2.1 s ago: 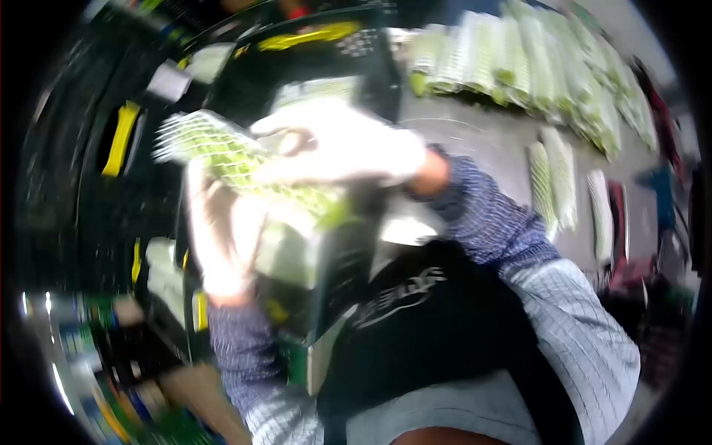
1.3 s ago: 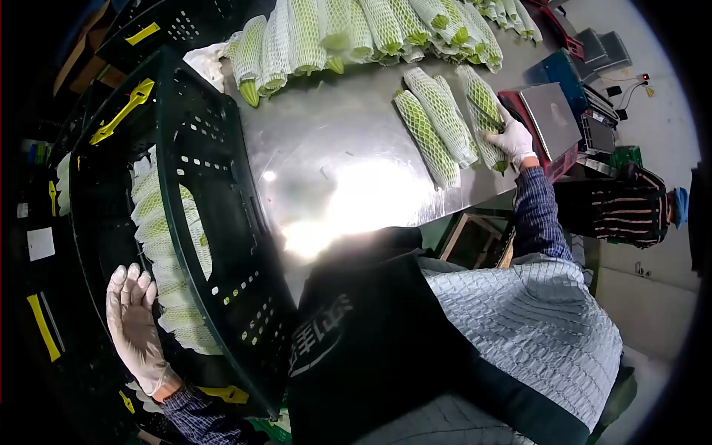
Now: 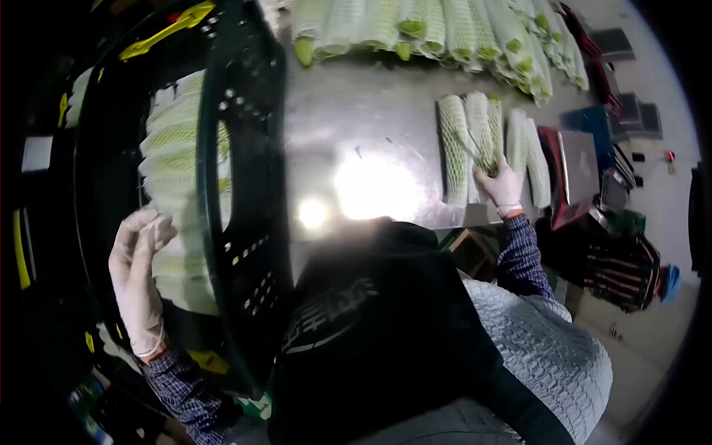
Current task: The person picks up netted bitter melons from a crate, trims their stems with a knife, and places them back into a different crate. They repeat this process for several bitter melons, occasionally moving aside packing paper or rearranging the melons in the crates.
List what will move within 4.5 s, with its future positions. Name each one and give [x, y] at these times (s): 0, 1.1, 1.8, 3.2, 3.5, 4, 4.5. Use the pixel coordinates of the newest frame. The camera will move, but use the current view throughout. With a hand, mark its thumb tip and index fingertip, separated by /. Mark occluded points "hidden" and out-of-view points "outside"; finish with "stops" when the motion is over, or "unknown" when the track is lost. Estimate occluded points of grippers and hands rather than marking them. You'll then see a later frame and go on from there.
curved steel knife: [473, 155] [407, 122] [392, 135] [130, 377] [126, 396] [137, 373] hidden
netted bitter melon: hidden [146, 117] [145, 117] [69, 264] [102, 233] [70, 273] [91, 320]
left hand: [150, 228]/[154, 211] [174, 124]/[175, 106] [171, 131]/[173, 98] [140, 301]/[112, 237] [138, 267]/[120, 213] [125, 277]/[115, 230] [129, 296]/[128, 257]
right hand: [475, 170]/[497, 148] [406, 135]/[398, 100] [396, 142]/[387, 111] [120, 331]/[47, 277] [128, 351]/[38, 297] [117, 337]/[49, 287] [47, 315]/[65, 312]

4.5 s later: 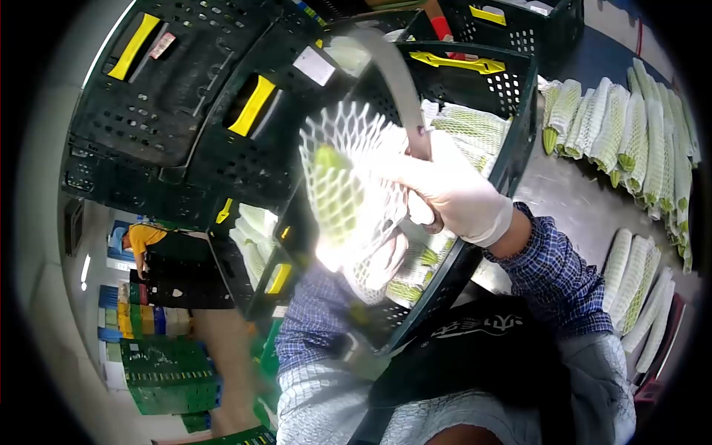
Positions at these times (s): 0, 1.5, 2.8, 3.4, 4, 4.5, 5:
curved steel knife: [403, 95] [336, 263] [450, 69] [568, 205] [654, 298] [625, 246] [619, 247]
netted bitter melon: [343, 200] [344, 170] [360, 185] [557, 183] [651, 298] hidden hidden
left hand: [378, 215]/[388, 194] [346, 180]/[350, 169] [340, 172]/[362, 163] [385, 228]/[419, 178] [430, 181]/[431, 173] [432, 150]/[448, 136] [417, 152]/[434, 132]
right hand: [377, 161]/[370, 175] [376, 228]/[372, 211] [472, 93]/[462, 70] [552, 235]/[567, 172] [651, 303]/[667, 292] [630, 252]/[637, 226] [623, 246]/[628, 229]

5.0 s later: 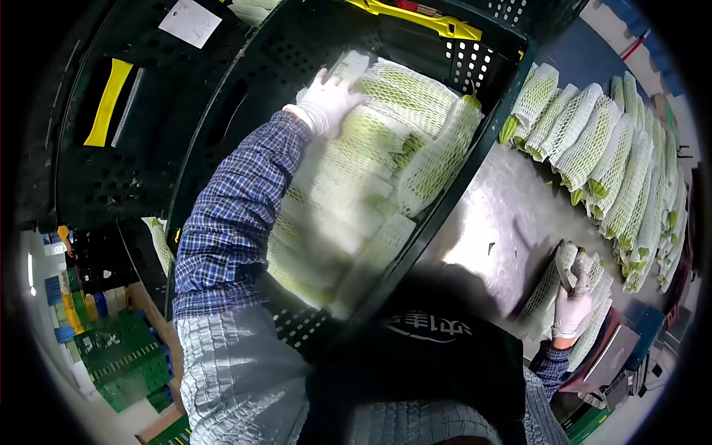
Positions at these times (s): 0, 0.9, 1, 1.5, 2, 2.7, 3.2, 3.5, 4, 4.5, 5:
curved steel knife: [564, 275] hidden hidden hidden hidden hidden hidden [230, 363] [189, 381] [268, 348] [271, 432]
netted bitter melon: [342, 80] [252, 169] [240, 175] [298, 90] [298, 120] [297, 133] [268, 159] [170, 196] [256, 225] [270, 220] [218, 237]
left hand: [331, 126]/[358, 99] [242, 351]/[222, 199] [257, 350]/[226, 232] [328, 206]/[289, 149] [337, 214]/[304, 158] [333, 230]/[303, 182] [302, 257]/[270, 214] [227, 307]/[222, 245] [275, 291]/[228, 229] [268, 287]/[196, 238] [261, 327]/[250, 221]
right hand: [569, 276]/[578, 261] [557, 149]/[545, 81] [489, 143]/[454, 14] [156, 206]/[122, 101] [189, 231]/[178, 144] [199, 274]/[196, 129] [234, 297]/[204, 251] [259, 337]/[181, 326] [214, 345]/[130, 318] [285, 311]/[231, 290] [285, 385]/[225, 375]

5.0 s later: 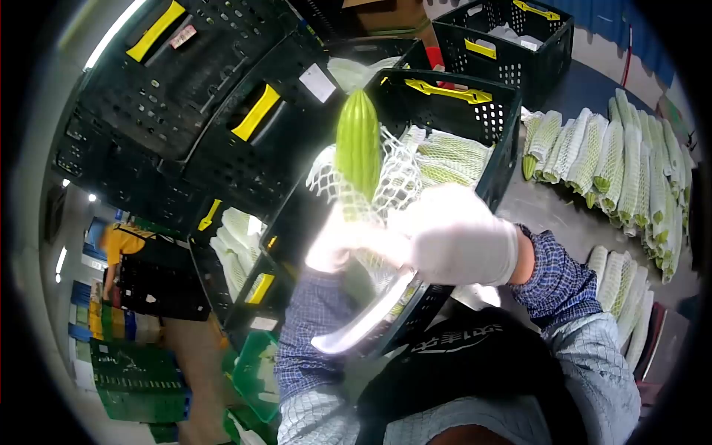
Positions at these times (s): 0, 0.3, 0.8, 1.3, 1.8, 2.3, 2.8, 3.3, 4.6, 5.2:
curved steel knife: [367, 319] [356, 332] [311, 304] [277, 325] [272, 278] [369, 195] [346, 231] [388, 137] [406, 124] [438, 159]
netted bitter melon: [360, 178] [339, 188] [340, 180] [316, 180] [329, 170] [339, 200] [336, 203] [349, 202] [339, 207] [363, 196]
left hand: [382, 224]/[373, 184] [364, 238]/[370, 198] [359, 226]/[362, 192] [348, 230]/[370, 196] [331, 222]/[381, 193] [324, 184]/[339, 178] [379, 211]/[367, 177] [375, 214]/[343, 177] [336, 192]/[376, 174] [364, 207]/[378, 180]
right hand: [398, 246]/[361, 227] [371, 267]/[336, 251] [330, 241]/[322, 199] [306, 271]/[298, 248] [323, 213]/[313, 196] [410, 179]/[383, 151] [379, 203]/[357, 171] [425, 129]/[405, 100] [381, 160]/[372, 145] [409, 188]/[402, 165]

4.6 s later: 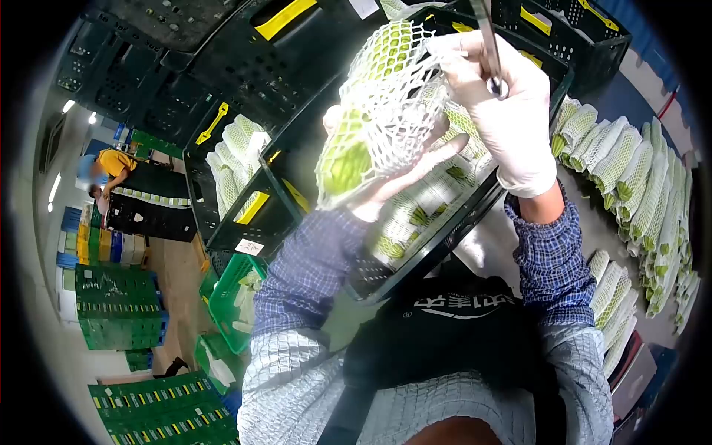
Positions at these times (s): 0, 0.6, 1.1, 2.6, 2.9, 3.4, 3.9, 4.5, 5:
curved steel knife: [487, 39] [509, 89] [576, 159] [588, 240] [590, 235] [618, 133] [474, 55] [355, 241] [415, 211]
netted bitter melon: [373, 117] [405, 111] [598, 159] hidden hidden hidden hidden hidden hidden
netted bitter melon: hidden hidden hidden [436, 89] [437, 90] [431, 68] [421, 110] [373, 101] [377, 100]
left hand: [366, 105]/[418, 95] [405, 122]/[423, 99] [508, 181]/[501, 90] [422, 130]/[443, 122] [421, 128]/[436, 116] [458, 115]/[443, 68] [437, 178]/[430, 128] [401, 149]/[403, 117] [398, 137]/[382, 99]
right hand: [449, 67]/[439, 50] [476, 107]/[463, 85] [573, 213]/[592, 160] [589, 266]/[588, 252] [588, 261]/[589, 242] [584, 147]/[583, 113] [464, 84]/[466, 41] [414, 211]/[364, 174] [419, 191]/[418, 149]

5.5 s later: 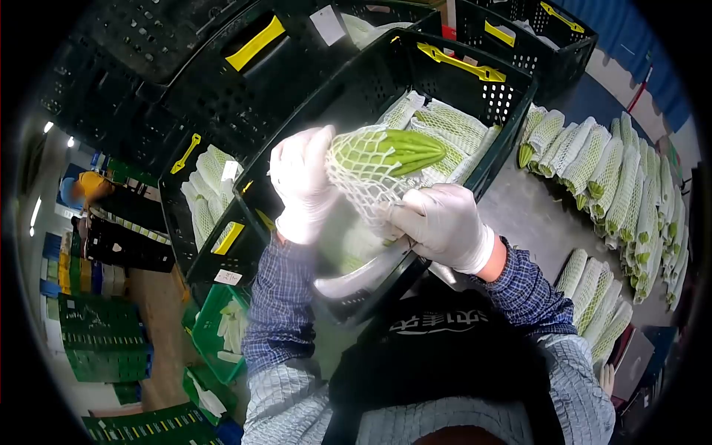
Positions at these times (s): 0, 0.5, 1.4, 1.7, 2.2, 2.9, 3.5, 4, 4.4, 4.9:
curved steel knife: [365, 276] [443, 318] [372, 196] [371, 262] [423, 117] [493, 155] [488, 252] [486, 251] [486, 260] [522, 218]
netted bitter melon: [373, 158] [369, 189] [358, 132] [346, 136] [370, 149] hidden hidden hidden hidden hidden
left hand: [344, 153]/[331, 127] [335, 152]/[331, 140] [340, 121]/[392, 127] [327, 120]/[388, 124] [403, 193]/[393, 147] [491, 185]/[488, 132] [547, 200]/[548, 154] [540, 194]/[536, 151] [536, 191]/[530, 150] [511, 183]/[504, 134]
right hand: [397, 228]/[397, 222] [428, 246]/[417, 237] [396, 214]/[402, 144] [410, 215]/[395, 195] [479, 118]/[464, 70] [520, 189]/[526, 180] [499, 259]/[502, 259] [493, 265]/[493, 263] [489, 274]/[487, 274] [511, 261]/[500, 259]

